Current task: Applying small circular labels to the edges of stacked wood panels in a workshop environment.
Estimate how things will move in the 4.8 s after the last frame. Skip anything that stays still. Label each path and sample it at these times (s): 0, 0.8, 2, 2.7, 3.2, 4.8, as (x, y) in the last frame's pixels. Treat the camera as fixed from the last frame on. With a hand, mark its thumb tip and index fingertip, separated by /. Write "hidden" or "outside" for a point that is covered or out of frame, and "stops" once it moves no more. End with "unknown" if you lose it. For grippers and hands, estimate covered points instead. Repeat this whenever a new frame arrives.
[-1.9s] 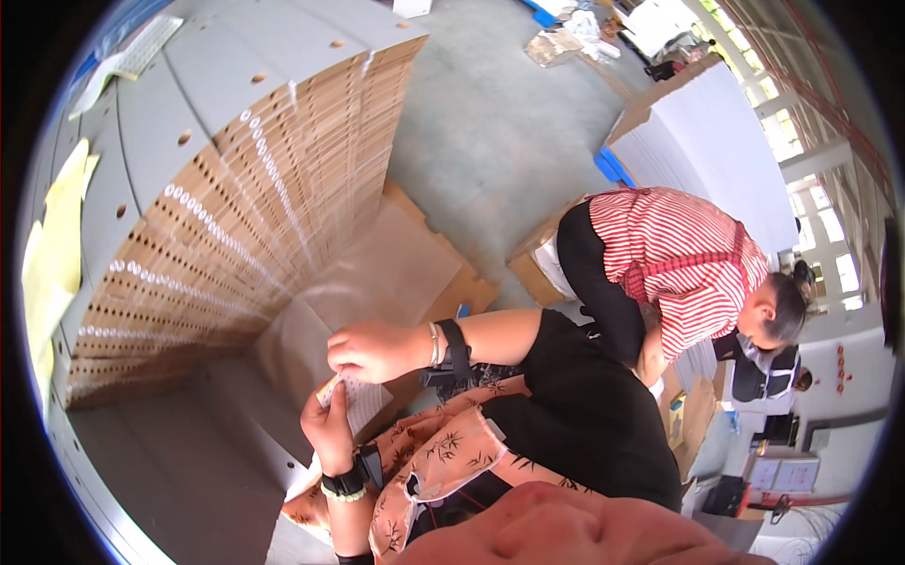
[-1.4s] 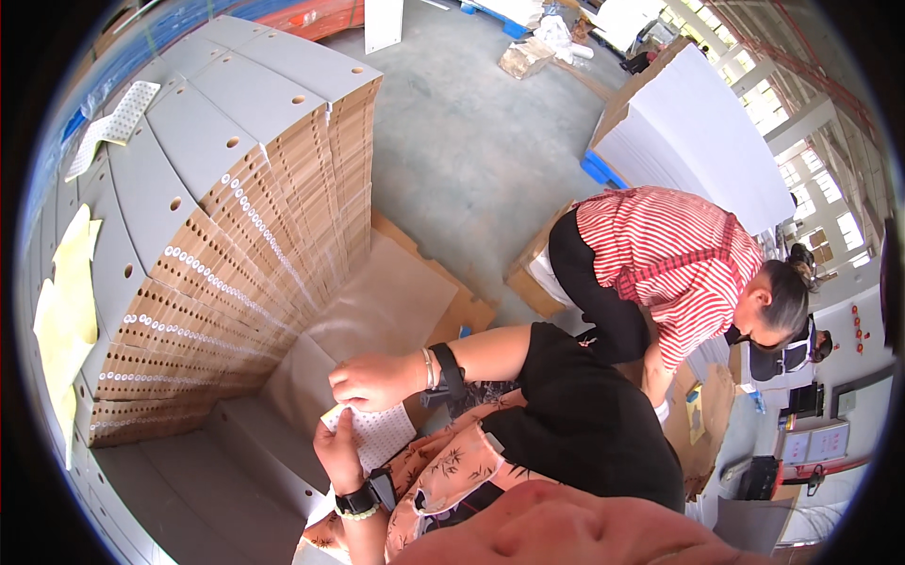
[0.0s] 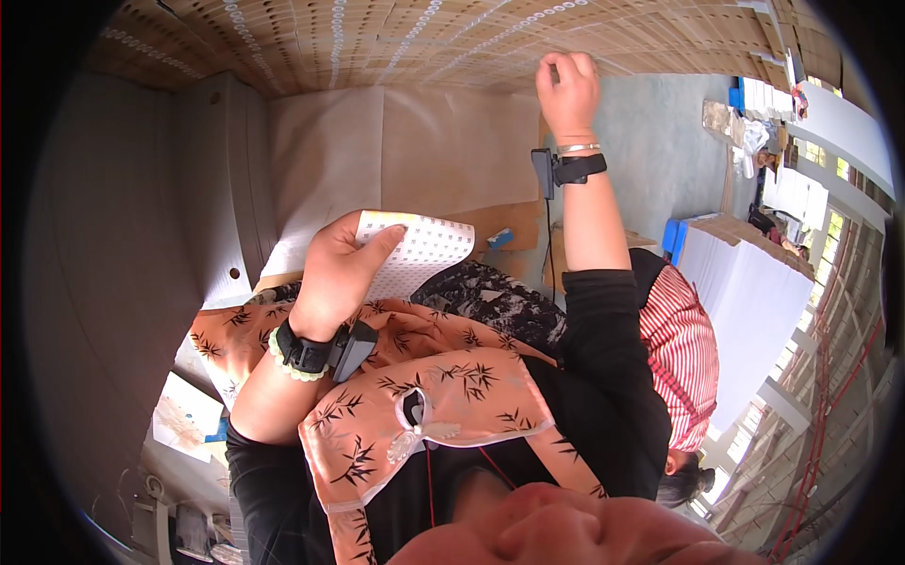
white sheet of small round labels: (414, 251) (390, 262) (381, 254) (385, 263) (383, 259) (374, 241)
left hand: (401, 229)/(406, 226) (374, 245)/(378, 239) (371, 256)/(371, 244) (364, 242)/(372, 235) (366, 243)/(374, 235) (358, 242)/(358, 231)
right hand: (544, 64)/(546, 63) (543, 67)/(561, 73) (407, 237)/(408, 235) (539, 76)/(542, 74) (535, 72)/(537, 69) (408, 217)/(402, 208)

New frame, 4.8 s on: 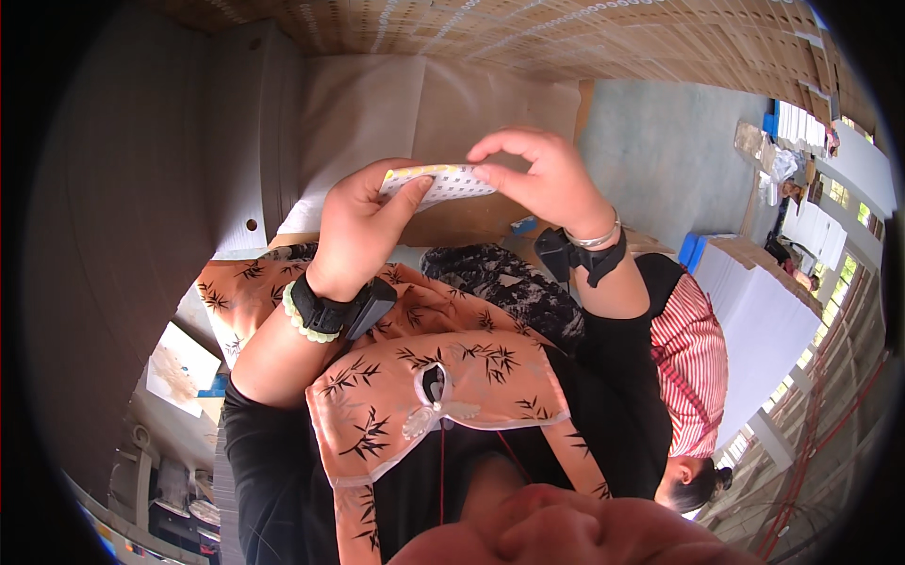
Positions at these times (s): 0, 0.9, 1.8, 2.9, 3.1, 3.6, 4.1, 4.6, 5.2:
white sheet of small round labels: (441, 185) (446, 205) (451, 202) (452, 190) (455, 191) (458, 199) (451, 203) (451, 204) (446, 198)
left hand: (425, 182)/(424, 173) (429, 185)/(432, 181) (437, 179)/(441, 179) (434, 186)/(432, 175) (436, 194)/(435, 181) (443, 197)/(443, 189) (432, 178)/(436, 179) (432, 182)/(436, 178) (429, 172)/(430, 178)
right hand: (482, 166)/(476, 156) (595, 89)/(599, 87) (613, 54)/(618, 55) (486, 177)/(484, 171) (488, 183)/(487, 175) (498, 191)/(503, 186) (596, 93)/(601, 89) (621, 57)/(623, 56) (624, 52)/(638, 60)

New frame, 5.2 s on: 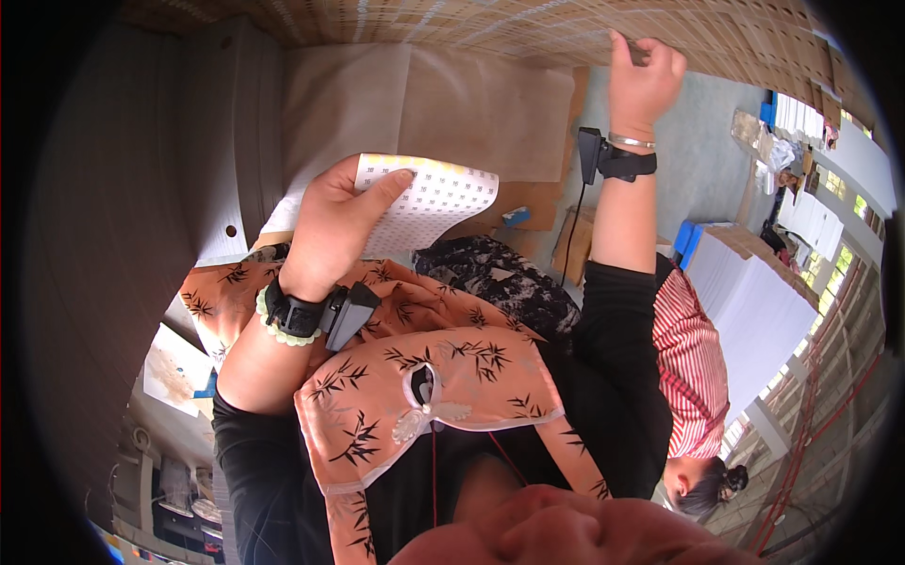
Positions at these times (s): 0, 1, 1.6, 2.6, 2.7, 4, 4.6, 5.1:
white sheet of small round labels: (427, 199) (430, 181) (436, 192) (439, 195) (439, 194) (446, 189) stops
left hand: (407, 172)/(409, 178) (412, 186)/(409, 170) (409, 169)/(414, 169) (410, 173)/(415, 171) (410, 173)/(415, 171) (426, 182)/(425, 169) (413, 161)/(417, 162) (412, 166)/(419, 166)
right hand: (620, 37)/(636, 45) (479, 169)/(481, 160) (609, 68)/(614, 65) (635, 39)/(647, 46) (636, 39)/(650, 47) (509, 171)/(514, 162) (643, 45)/(645, 45) (647, 40)/(648, 40)

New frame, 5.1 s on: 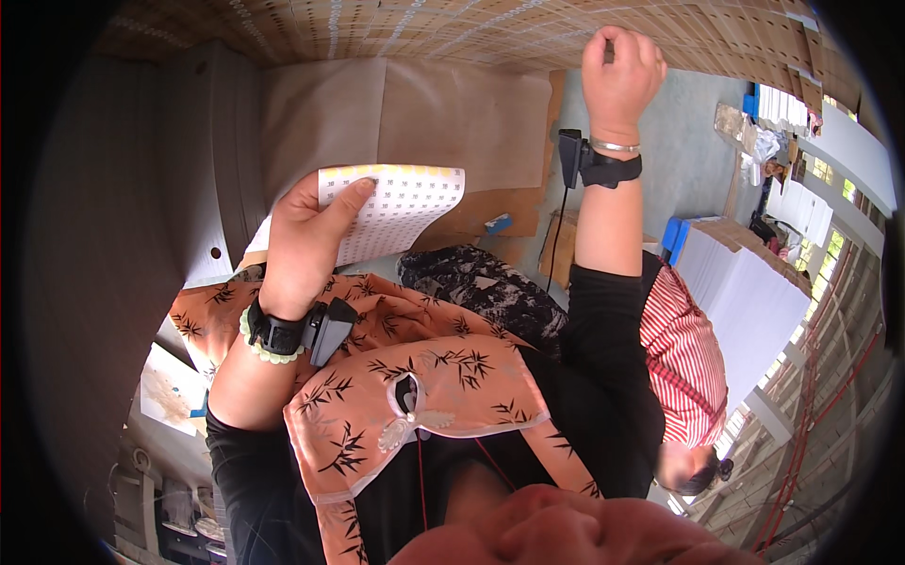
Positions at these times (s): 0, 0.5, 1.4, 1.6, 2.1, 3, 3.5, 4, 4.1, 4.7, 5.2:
white sheet of small round labels: (397, 206) (393, 207) (397, 194) (393, 200) (402, 204) (401, 220) (403, 218) (424, 241) (463, 327) (514, 266) (516, 283)
left hand: (363, 185)/(372, 184) (359, 185)/(369, 184) (376, 189)/(374, 180) (369, 177)/(374, 175) (376, 181)/(381, 181) (373, 196)/(379, 194) (378, 198)/(381, 193) (393, 231)/(398, 218) (431, 316)/(439, 298) (486, 263)/(477, 256) (518, 276)/(521, 262)
right hand: (600, 35)/(600, 35) (601, 39)/(624, 52) (458, 169)/(465, 165) (464, 164)/(468, 163) (603, 50)/(607, 49) (617, 49)/(621, 51) (625, 43)/(642, 55) (499, 231)/(473, 205) (525, 296)/(490, 271) (566, 268)/(583, 255) (519, 285)/(527, 247)

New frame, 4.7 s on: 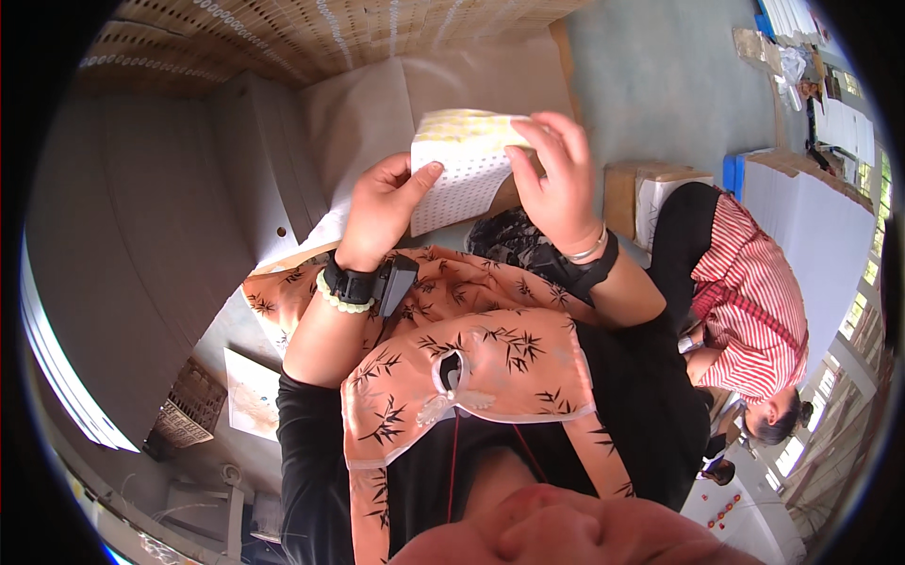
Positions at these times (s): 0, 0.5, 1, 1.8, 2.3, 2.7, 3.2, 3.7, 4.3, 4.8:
white sheet of small round labels: (464, 167) (481, 186) (487, 190) (459, 221) (369, 281) (290, 317) (330, 303) (375, 261) (390, 213) (368, 222)
left hand: (440, 170)/(443, 171) (478, 178)/(480, 167) (475, 170)/(468, 157) (428, 216)/(423, 198) (325, 241)/(335, 223) (282, 283)/(286, 269) (322, 251)/(325, 232) (339, 207)/(349, 196) (359, 169)/(367, 162) (342, 182)/(350, 174)
right hand: (513, 158)/(513, 137) (487, 189)/(486, 154) (500, 186)/(499, 168) (581, 196)/(581, 146) (410, 254)/(417, 232) (281, 296)/(270, 285) (319, 252)/(314, 258) outside outside outside

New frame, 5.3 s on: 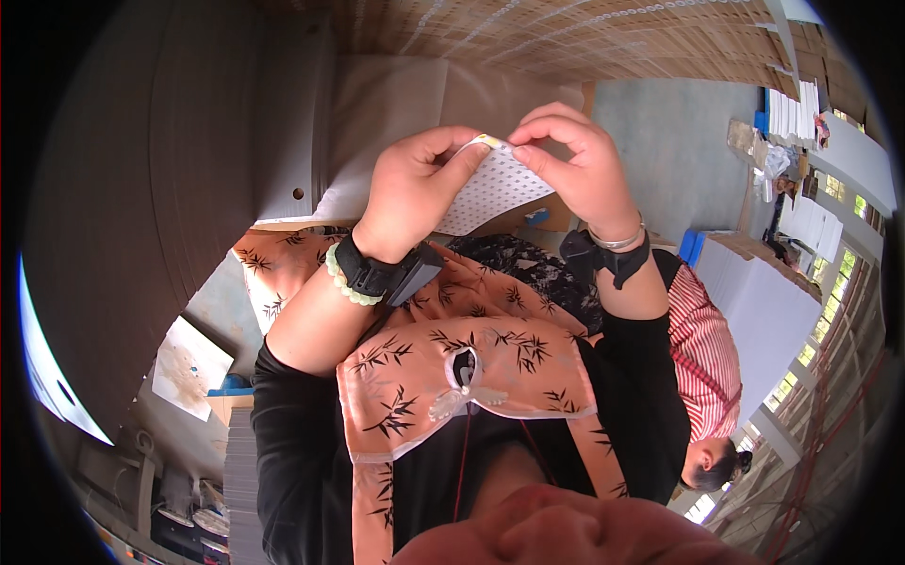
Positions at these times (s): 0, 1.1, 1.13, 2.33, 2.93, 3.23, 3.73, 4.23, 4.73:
white sheet of small round labels: (492, 185) (510, 207) (510, 206) (519, 200) (514, 202) (518, 179) (506, 191) (530, 200) (565, 197)
left hand: (481, 151)/(484, 144) (497, 152)/(498, 150) (497, 152)/(498, 149) (506, 149)/(508, 147) (501, 146)/(502, 143) (503, 131)/(501, 127) (499, 141)/(495, 136) (514, 130)/(515, 128) (549, 127)/(549, 128)
right hand: (516, 153)/(515, 139) (666, 57)/(669, 59) (665, 56)/(668, 57) (666, 50)/(669, 52) (647, 50)/(659, 64) (543, 137)/(540, 130) (538, 148)/(543, 140) (586, 129)/(594, 124) (712, 55)/(716, 56)

